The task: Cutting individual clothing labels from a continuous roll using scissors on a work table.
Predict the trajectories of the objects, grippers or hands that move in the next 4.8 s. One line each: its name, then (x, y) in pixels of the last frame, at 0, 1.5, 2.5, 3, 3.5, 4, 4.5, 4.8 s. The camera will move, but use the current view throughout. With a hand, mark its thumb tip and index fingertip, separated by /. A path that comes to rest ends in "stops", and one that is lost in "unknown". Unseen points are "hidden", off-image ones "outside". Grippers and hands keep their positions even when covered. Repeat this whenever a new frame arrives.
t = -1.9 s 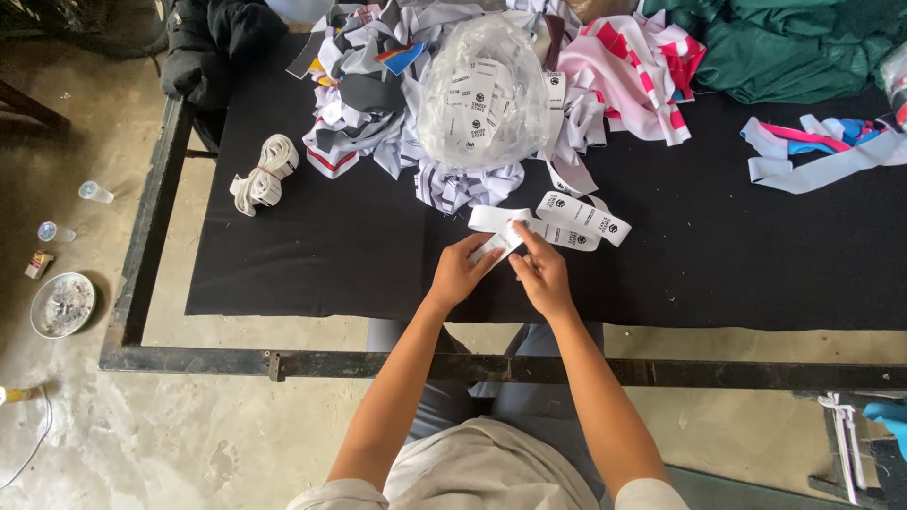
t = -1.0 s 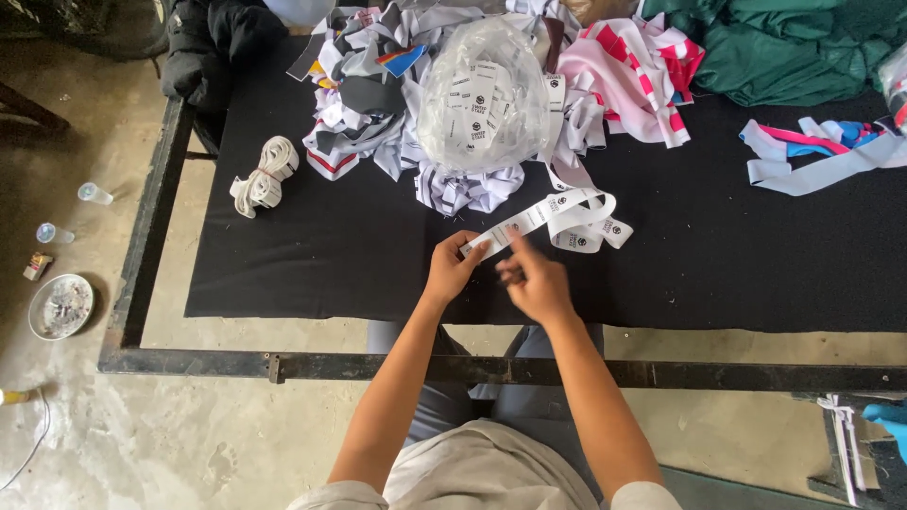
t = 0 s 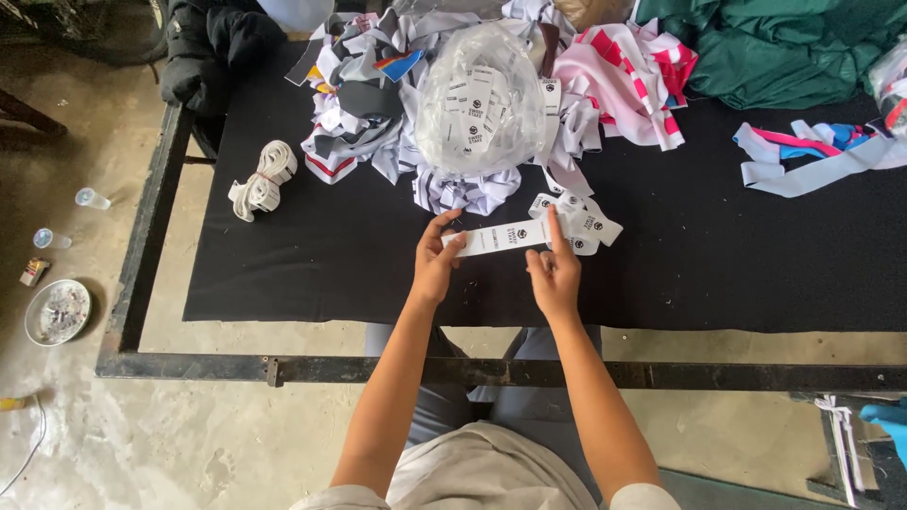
white printed label ribbon: (539, 231) (566, 259) (559, 234) (557, 233) (550, 230) (547, 210) stops
red and green thread snips: (547, 264) (523, 273) (576, 252) (562, 251) (549, 251) (521, 245) (530, 245) (520, 248)
left hand: (464, 235)/(459, 211) (464, 235)/(457, 218) (504, 295)/(510, 236) (507, 273)/(511, 251) (494, 251)/(490, 234) (467, 233)/(462, 217) (493, 253)/(488, 227) (501, 270)/(503, 240)
right hand: (535, 253)/(554, 215) (512, 267)/(518, 226) (549, 240)/(557, 215) (534, 250)/(525, 228) (528, 252)/(536, 226) (531, 244)/(522, 241) (527, 243)/(532, 264) (521, 246)/(533, 269)

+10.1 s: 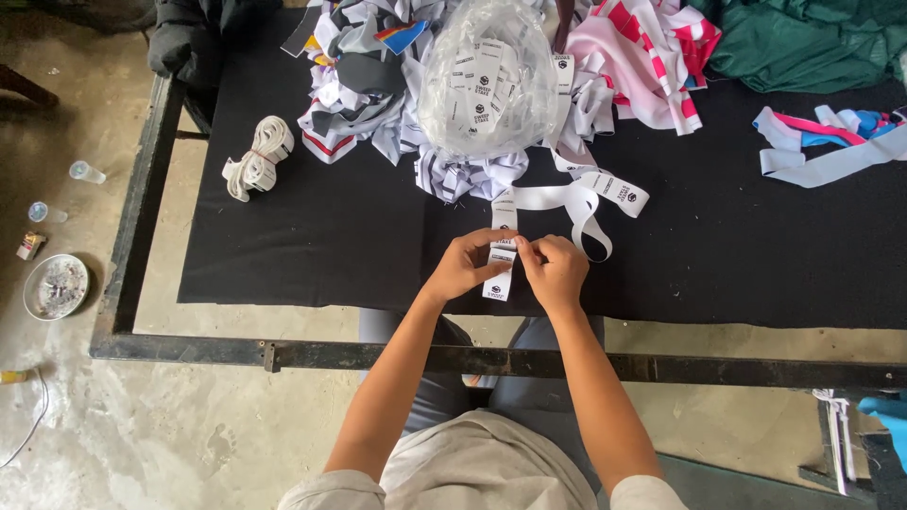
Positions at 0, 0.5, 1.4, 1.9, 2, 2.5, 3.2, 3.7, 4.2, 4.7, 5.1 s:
white printed label ribbon: (558, 197) (557, 197) (557, 197) (556, 198) (556, 198) (557, 198) (555, 198) (554, 194) (538, 193) (528, 191) (564, 192)
red and green thread snips: (516, 246) (526, 238) (531, 231) (511, 233) (512, 233) (514, 234) (531, 244) (523, 243) (521, 125) (479, 68) (528, 206)
single white clothing label: hidden (500, 257) (491, 256) (489, 258) (489, 258) (491, 257) (495, 264) (492, 263) (494, 140) (471, 105) hidden
left hand: (509, 269)/(516, 235) (506, 255)/(499, 220) (501, 242)/(503, 235) (500, 240)/(502, 235) (501, 241)/(502, 235) (502, 242)/(504, 236) (509, 257)/(507, 234) (506, 252)/(502, 233) (501, 246)/(502, 236) (495, 240)/(500, 236) (485, 233)/(489, 211)
right hand: (517, 236)/(533, 263) (515, 242)/(511, 236) (548, 230)/(520, 231) (521, 236)/(519, 235) (519, 237)/(518, 235) (521, 235)/(520, 234) (513, 246)/(516, 246) (509, 251)/(510, 241) (521, 130)/(526, 136) (497, 81)/(489, 62) (518, 211)/(522, 184)

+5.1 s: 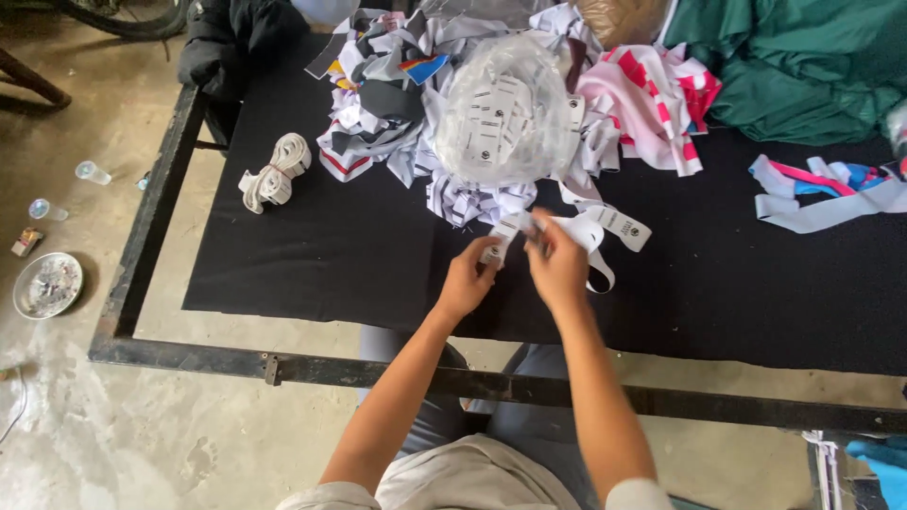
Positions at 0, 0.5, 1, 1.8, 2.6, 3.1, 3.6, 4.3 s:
white printed label ribbon: (574, 227) (578, 232) (574, 226) (572, 254) (573, 249) (567, 245) (575, 248) (559, 264)
red and green thread snips: (539, 238) (525, 295) (545, 288) (563, 283) (553, 288) (582, 292) (601, 295) (516, 298)
left hand: (494, 260)/(500, 240) (501, 274)/(491, 228) (500, 274)/(507, 263) (488, 252)/(486, 255) (508, 271)/(506, 243) (495, 259)/(492, 239) (483, 255)/(480, 236) (488, 255)/(478, 225)
right hand: (528, 242)/(534, 217) (511, 280)/(500, 256) (527, 276)/(518, 254) (543, 269)/(534, 246) (526, 274)/(516, 259) (577, 268)/(580, 242) (598, 271)/(620, 247) (499, 290)/(500, 250)

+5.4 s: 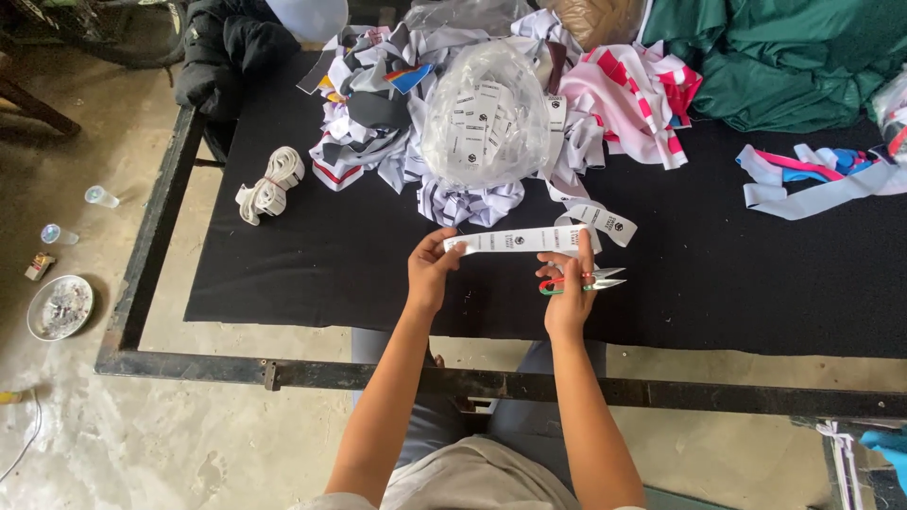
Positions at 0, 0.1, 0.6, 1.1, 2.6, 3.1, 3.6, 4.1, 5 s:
white printed label ribbon: (550, 239) (549, 238) (544, 245) (544, 246) (541, 261) (541, 247) (525, 251) (549, 259) (541, 251)
red and green thread snips: (581, 282) (585, 282) (593, 281) (600, 281) (610, 284) (600, 280) (558, 283) (605, 283) (505, 281)
left hand: (463, 246)/(454, 231) (462, 246)/(449, 227) (451, 245)/(451, 240) (436, 244)/(436, 244) (442, 245)/(438, 249) (466, 252)/(448, 224) (502, 274)/(496, 270) (488, 269)/(486, 239) (474, 253)/(482, 223)
right hand: (576, 262)/(587, 233) (582, 262)/(588, 233) (593, 258)/(581, 236) (601, 257)/(591, 236) (614, 259)/(606, 249) (586, 257)/(576, 238) (539, 270)/(533, 240) (590, 261)/(609, 238) (492, 283)/(502, 270)

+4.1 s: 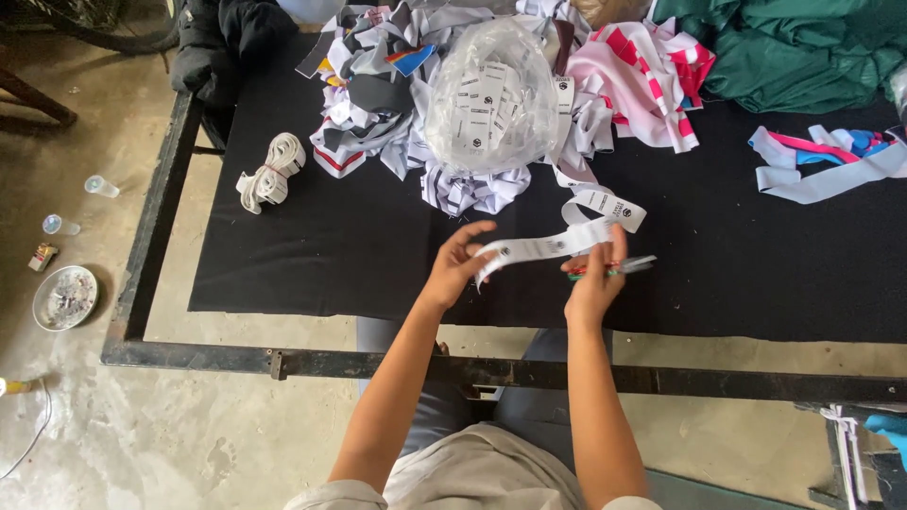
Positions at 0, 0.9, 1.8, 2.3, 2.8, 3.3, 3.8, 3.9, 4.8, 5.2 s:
white printed label ribbon: (556, 245) (547, 237) (522, 230) (538, 235) stops
red and green thread snips: (612, 269) (510, 268) (517, 234) (533, 243) (524, 243) stops
left hand: (493, 257)/(491, 225) (479, 240)/(487, 209) (490, 241)/(486, 220) (489, 251)/(487, 228) (496, 261)/(501, 236) stops
right hand: (597, 248)/(617, 224) (497, 270)/(507, 257) (527, 240)/(516, 228) (541, 237)/(534, 245) (527, 239)/(529, 259) stops

